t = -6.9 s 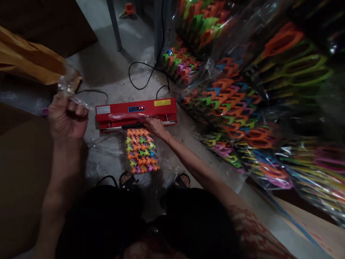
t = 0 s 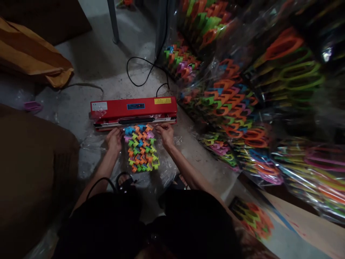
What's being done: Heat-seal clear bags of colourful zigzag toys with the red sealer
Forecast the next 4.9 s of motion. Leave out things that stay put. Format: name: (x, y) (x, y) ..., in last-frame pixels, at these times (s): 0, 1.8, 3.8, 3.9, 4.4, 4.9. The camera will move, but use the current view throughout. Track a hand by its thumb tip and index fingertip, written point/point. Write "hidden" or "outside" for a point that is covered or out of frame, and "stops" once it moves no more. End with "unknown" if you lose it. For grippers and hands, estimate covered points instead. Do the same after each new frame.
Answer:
clear bag of colourful toys: (141, 148) (147, 144) (254, 216) stops
clear bag of colourful toys: hidden outside outside outside (178, 150) (152, 173)
right hand: (157, 123)/(161, 125) (149, 145)/(153, 152) outside outside (232, 117)/(242, 124) (139, 132)/(144, 136)

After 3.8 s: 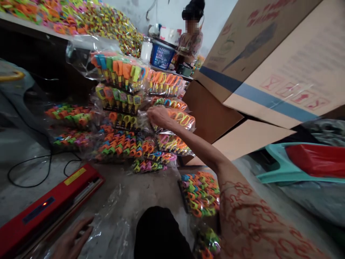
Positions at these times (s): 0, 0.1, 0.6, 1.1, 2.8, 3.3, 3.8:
clear bag of colourful toys: (175, 120) (175, 118) (94, 216) outside outside outside (85, 255)
left hand: (93, 225)/(94, 223) (97, 222)/(98, 218) (88, 224)/(58, 190) (80, 245)/(82, 249) (45, 252)/outside outside outside
right hand: (147, 116)/(148, 119) (153, 110)/(154, 115) (80, 180)/(84, 180) (58, 240)/(67, 238) (84, 211)/(88, 213) (85, 207)/(91, 212) (88, 203)/(92, 202)

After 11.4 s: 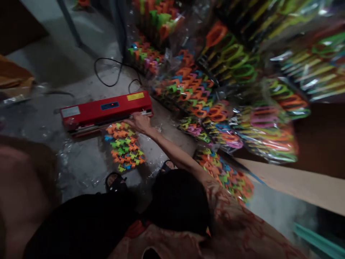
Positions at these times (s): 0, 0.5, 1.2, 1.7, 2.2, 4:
clear bag of colourful toys: (125, 146) (152, 143) (272, 198) (255, 199) stops
clear bag of colourful toys: (267, 135) (267, 135) (267, 135) (267, 135) (272, 118) (132, 149)
right hand: (127, 123)/(132, 122) (167, 142)/(163, 148) (291, 194)/(298, 206) (274, 108)/(274, 102) (295, 77)/(277, 87) (135, 116)/(139, 122)

